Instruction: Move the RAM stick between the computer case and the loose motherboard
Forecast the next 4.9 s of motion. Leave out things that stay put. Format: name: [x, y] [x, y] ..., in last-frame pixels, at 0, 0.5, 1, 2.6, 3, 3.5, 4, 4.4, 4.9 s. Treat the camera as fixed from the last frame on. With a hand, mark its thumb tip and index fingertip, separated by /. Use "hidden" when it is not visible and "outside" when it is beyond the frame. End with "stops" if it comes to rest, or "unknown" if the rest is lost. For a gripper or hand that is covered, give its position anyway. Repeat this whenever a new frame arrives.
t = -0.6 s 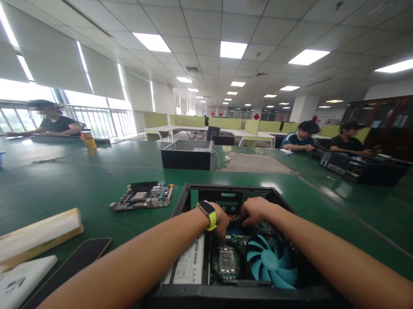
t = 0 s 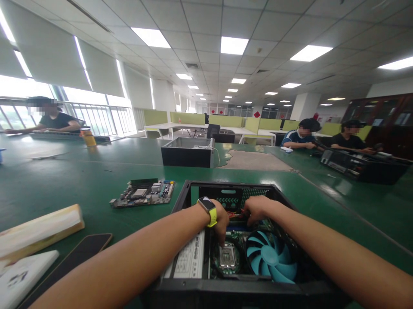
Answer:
black computer case with teal fan: [236, 245] [236, 245] [236, 245] [245, 232] [282, 198] [300, 182] stops
loose motherboard: [145, 194] [145, 194] [145, 194] [146, 194] [177, 204] [238, 249] [231, 251] stops
green RAM stick: hidden hidden hidden hidden [240, 220] [273, 199] [254, 221] [245, 223] [246, 224]
left hand: [221, 253]/[223, 238] [219, 254]/[222, 239] [217, 253]/[224, 236] [154, 200]/[154, 198] [183, 210]/[183, 211] [265, 295]/[252, 275] [216, 229]/[208, 226] [213, 230]/[210, 224] [214, 231]/[212, 223]
right hand: [251, 228]/[250, 219] [251, 227]/[249, 220] [251, 226]/[249, 219] [162, 305]/[159, 283] [247, 214]/[237, 208] [282, 207]/[278, 201] [249, 223]/[243, 219] [244, 227]/[239, 217] [244, 226]/[239, 217]

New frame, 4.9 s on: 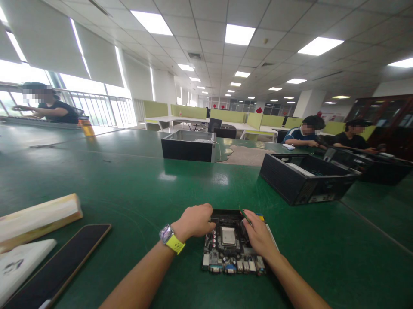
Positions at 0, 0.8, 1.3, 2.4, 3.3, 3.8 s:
left hand: [215, 225]/[212, 217] [217, 228]/[214, 219] [216, 227]/[213, 219] [218, 228]/[214, 219] [220, 230]/[214, 217] [225, 232]/[219, 220]

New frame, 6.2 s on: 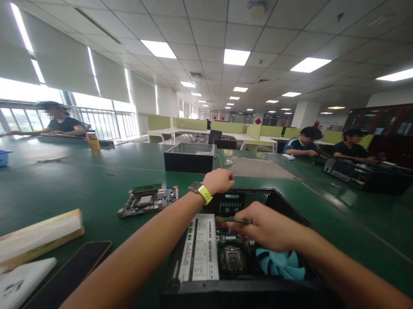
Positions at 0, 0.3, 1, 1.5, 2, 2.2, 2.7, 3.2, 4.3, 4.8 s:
green RAM stick: [235, 221] [241, 216] [239, 223] [240, 223] [242, 224] [242, 224] [242, 223] stops
left hand: [233, 183]/[231, 182] [228, 221]/[229, 221] [219, 236]/[220, 234] [217, 239]/[219, 235] [218, 245]/[221, 237] [218, 246]/[221, 236] [224, 248]/[221, 235] [217, 247]/[219, 237] [226, 245]/[226, 237] unknown
right hand: [231, 228]/[241, 241] [251, 223]/[253, 218] [251, 222]/[250, 220] [251, 223]/[249, 221] [253, 225]/[247, 222] [253, 227]/[246, 222] [253, 224]/[250, 221] [253, 227]/[250, 221] [251, 227]/[250, 220] [204, 288]/[190, 268]

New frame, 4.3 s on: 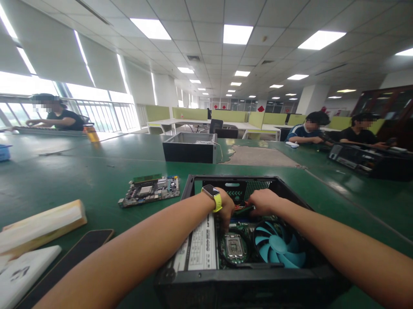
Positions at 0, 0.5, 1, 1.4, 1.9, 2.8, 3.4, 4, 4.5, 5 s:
black computer case with teal fan: [243, 236] [243, 236] [277, 202] [292, 188] [302, 176] [302, 176] [302, 176] [303, 176] [302, 179] [272, 217]
loose motherboard: [150, 191] [150, 190] [150, 189] [176, 200] [224, 228] [222, 228] [222, 227] [198, 207] [154, 188] [154, 188]
green RAM stick: [243, 210] [242, 208] [241, 207] [240, 205] [255, 197] [236, 202] [236, 203] [279, 157] [290, 171] [239, 207]
right hand: [252, 215]/[251, 208] [198, 280]/[184, 260] unknown

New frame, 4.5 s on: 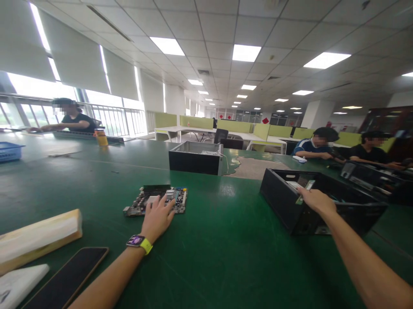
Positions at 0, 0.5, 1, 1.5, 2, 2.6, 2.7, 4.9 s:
black computer case with teal fan: [319, 202] [295, 255] [252, 265] [252, 265] [252, 265] [252, 265] [252, 265] [294, 240]
green RAM stick: [305, 191] [255, 237] [247, 232] hidden hidden hidden hidden hidden
right hand: [297, 186]/[304, 195] [248, 245]/[248, 253] [262, 228]/[262, 226] [266, 232]/[262, 233] [267, 237]/[261, 234] [266, 236]/[262, 232] [266, 236]/[262, 232] [217, 262]/[207, 248]

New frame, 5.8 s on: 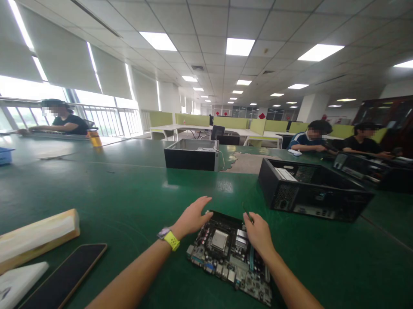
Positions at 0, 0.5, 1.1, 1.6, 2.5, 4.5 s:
black computer case with teal fan: [312, 189] [312, 189] [312, 189] [309, 187] [269, 246] [245, 243]
loose motherboard: [231, 254] [233, 260] [236, 258] [204, 225] [152, 203] [152, 203]
green RAM stick: [249, 217] [244, 222] [252, 216] [291, 174] [256, 227] hidden
left hand: [212, 212]/[212, 199] [210, 217]/[211, 220] [244, 252]/[240, 236] [220, 241]/[226, 231] [238, 229]/[238, 228] [227, 239]/[227, 230]
right hand: [245, 216]/[242, 220] [241, 221]/[239, 226] [248, 213]/[243, 216] [287, 175]/[290, 182] [246, 231]/[232, 230] [253, 226]/[256, 216]

